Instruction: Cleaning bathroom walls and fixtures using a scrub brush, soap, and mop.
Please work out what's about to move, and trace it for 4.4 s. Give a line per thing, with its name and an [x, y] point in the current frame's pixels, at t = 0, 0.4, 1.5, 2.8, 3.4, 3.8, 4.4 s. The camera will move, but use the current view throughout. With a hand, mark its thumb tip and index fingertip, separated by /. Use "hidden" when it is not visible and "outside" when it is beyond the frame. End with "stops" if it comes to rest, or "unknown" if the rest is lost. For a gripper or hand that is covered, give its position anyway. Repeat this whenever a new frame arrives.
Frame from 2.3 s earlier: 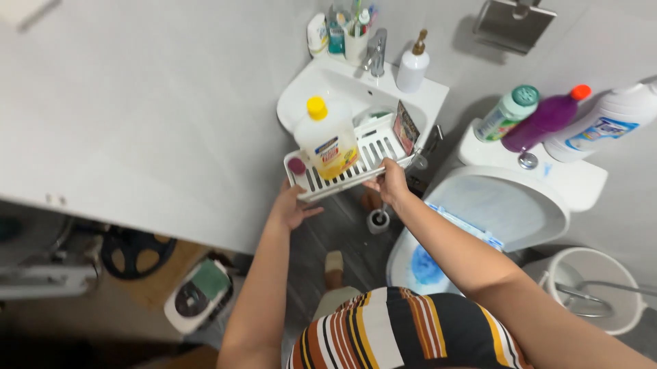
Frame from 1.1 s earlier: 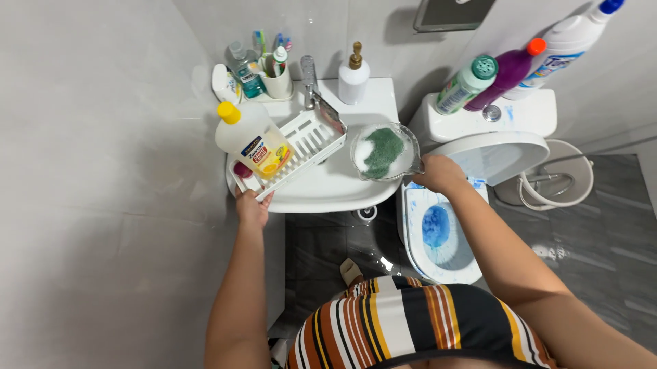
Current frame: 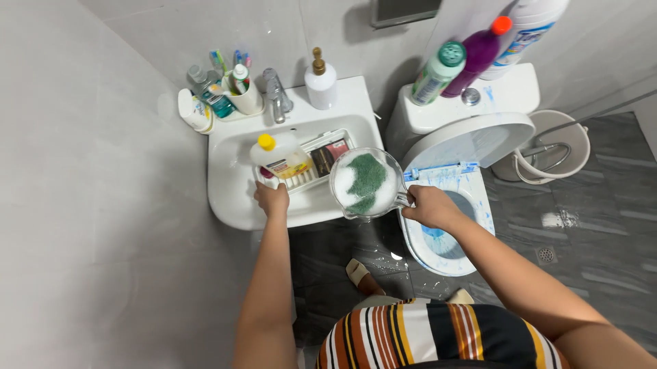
white slotted tray with toiletries: [306, 164] [283, 155] hidden hidden hidden hidden hidden
clear plastic water dipper: [366, 183] [436, 185] outside outside outside outside outside
green scouring pad: [365, 181] [435, 183] outside outside outside outside hidden
left hand: [281, 186]/[260, 182] [406, 191]/[397, 183] outside outside outside outside unknown
right hand: [406, 213]/[414, 204] [466, 226]/[475, 217] outside outside outside outside outside

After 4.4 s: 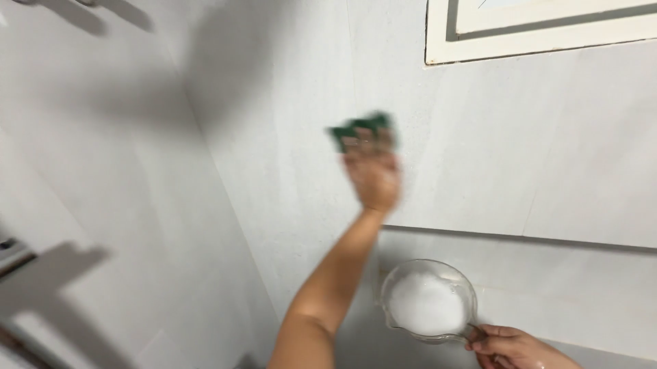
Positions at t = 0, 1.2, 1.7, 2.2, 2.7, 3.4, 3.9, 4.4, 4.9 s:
clear plastic water dipper: [429, 301] [398, 190] [411, 218] [453, 221] [525, 318] outside outside outside outside
green scouring pad: [362, 133] outside outside [433, 68] [582, 154] outside outside outside outside
left hand: [389, 154]/[379, 127] outside [352, 28]/outside [430, 86]/[434, 42] [558, 179]/[602, 150] outside outside outside outside
right hand: [476, 340]/[471, 339] [462, 200]/[449, 215] [475, 220]/[460, 235] [539, 247]/[512, 258] outside outside outside outside outside

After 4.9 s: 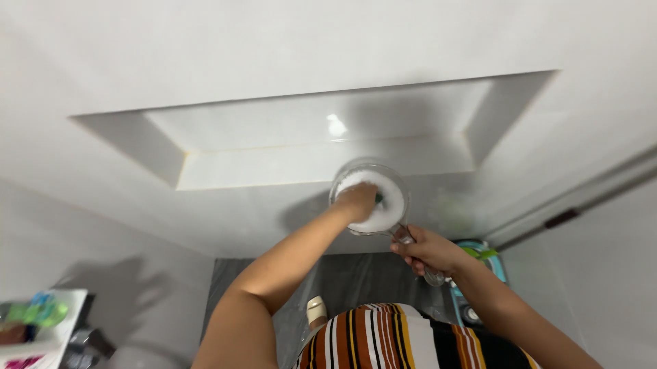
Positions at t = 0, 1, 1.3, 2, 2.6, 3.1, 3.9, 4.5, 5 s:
clear plastic water dipper: [371, 200] [370, 228] [377, 226] [434, 233] [393, 221] [363, 213] [368, 207] [298, 183] [301, 186]
green scouring pad: [377, 198] [356, 162] [283, 167] [399, 166] [364, 134] [362, 142] [288, 143] [314, 189] [197, 126]
left hand: [368, 204]/[374, 192] [359, 169]/[353, 164] [295, 169]/[287, 164] [392, 172]/[403, 170] [365, 148]/[363, 136] [367, 155]/[366, 145] [297, 145]/[289, 136] [307, 199]/[315, 187] [231, 120]/[229, 100]
right hand: [394, 248]/[396, 244] [389, 282]/[390, 273] [394, 278]/[395, 271] [450, 290]/[448, 282] [411, 272]/[409, 267] [382, 259]/[384, 258] [386, 251]/[389, 255] [319, 217]/[324, 217] [321, 218]/[327, 218]

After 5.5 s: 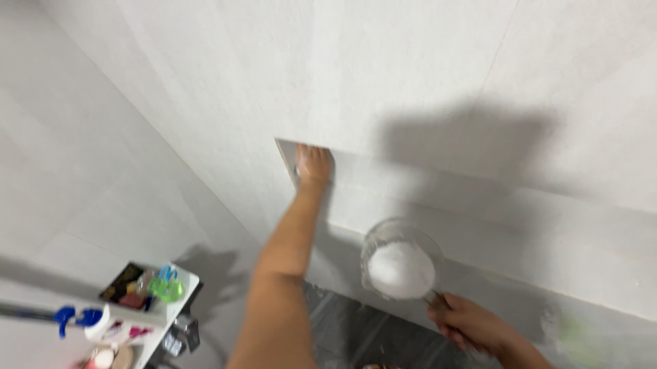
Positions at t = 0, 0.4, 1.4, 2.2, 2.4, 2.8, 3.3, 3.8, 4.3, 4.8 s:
clear plastic water dipper: [401, 262] [418, 288] [494, 329] [530, 333] [527, 320] [545, 304] [541, 291] [510, 312] [530, 317] [511, 302]
green scouring pad: hidden hidden [509, 201] [468, 191] [460, 189] [478, 195] [519, 269] [555, 175] [537, 153] [488, 140]
left hand: [324, 153]/[319, 138] [364, 138]/[353, 132] [481, 205]/[501, 197] [484, 176]/[489, 164] [446, 202]/[456, 199] [487, 210]/[489, 201] [506, 284]/[518, 275] [538, 148]/[528, 131] [533, 149]/[521, 129] [452, 111]/[478, 97]
right hand: [430, 312]/[432, 314] [444, 347]/[449, 347] outside outside outside outside [556, 353]/[566, 359] outside outside [544, 368]/[544, 368]

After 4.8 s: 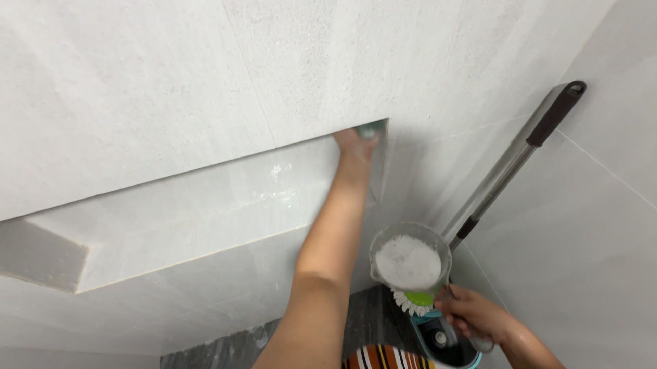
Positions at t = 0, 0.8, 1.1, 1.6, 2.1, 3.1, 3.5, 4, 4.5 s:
clear plastic water dipper: [410, 258] [382, 233] [400, 240] [387, 246] [387, 239] [376, 268] [375, 276] [430, 289] [459, 271]
green scouring pad: [369, 130] [385, 137] [392, 140] [261, 153] [248, 150] [269, 190] [355, 188] [405, 190] [414, 169]
left hand: [335, 109]/[353, 96] [384, 243]/[388, 223] [376, 131]/[385, 121] [228, 132]/[249, 107] [210, 131]/[224, 105] [288, 197]/[277, 188] [362, 203]/[358, 182] [404, 195]/[400, 177] [418, 190]/[416, 177]
right hand: [440, 303]/[441, 303] [405, 277]/[413, 280] [415, 283]/[424, 289] [410, 287]/[413, 291] [415, 274]/[418, 278] [410, 325]/[409, 321] [401, 334]/[399, 326] [455, 360]/[450, 350] [473, 333]/[471, 329]

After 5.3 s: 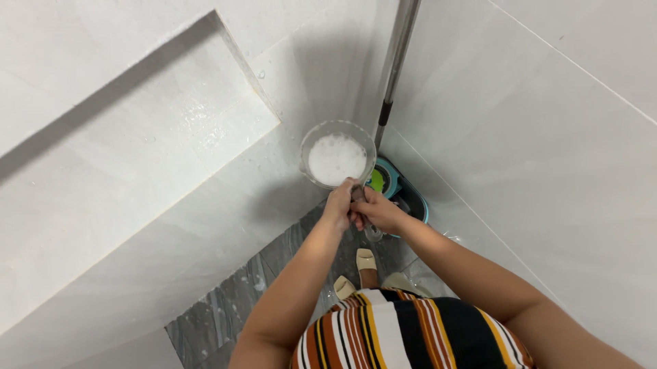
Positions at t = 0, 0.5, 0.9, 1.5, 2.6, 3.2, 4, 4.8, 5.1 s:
clear plastic water dipper: [338, 156] [318, 162] [297, 181] [282, 184] [313, 178] [272, 198] [241, 265] outside outside
green scouring pad: [310, 165] [334, 203] [328, 215] [317, 215] [337, 218] [305, 233] [289, 285] outside outside
spin mop with green head: [385, 113] [385, 113] [372, 112] [392, 69] [402, 94] [351, 119] [292, 161] [134, 332] outside
teal and gray mop bucket: [399, 197] [399, 197] [399, 197] [399, 197] [399, 197] [399, 197] [351, 225] [262, 360] outside
left hand: [357, 177]/[363, 189] [321, 189]/[326, 190] [307, 204]/[315, 204] [294, 205]/[304, 206] [318, 200]/[327, 205] [284, 223]/[293, 224] [262, 286]/[275, 282] outside outside
right hand: [350, 203]/[352, 201] [384, 99]/[406, 88] [362, 73]/[369, 76] outside/[382, 2] [357, 0]/[382, 21] [329, 100]/[343, 104] [266, 160]/[281, 160] [112, 352]/[135, 342] outside

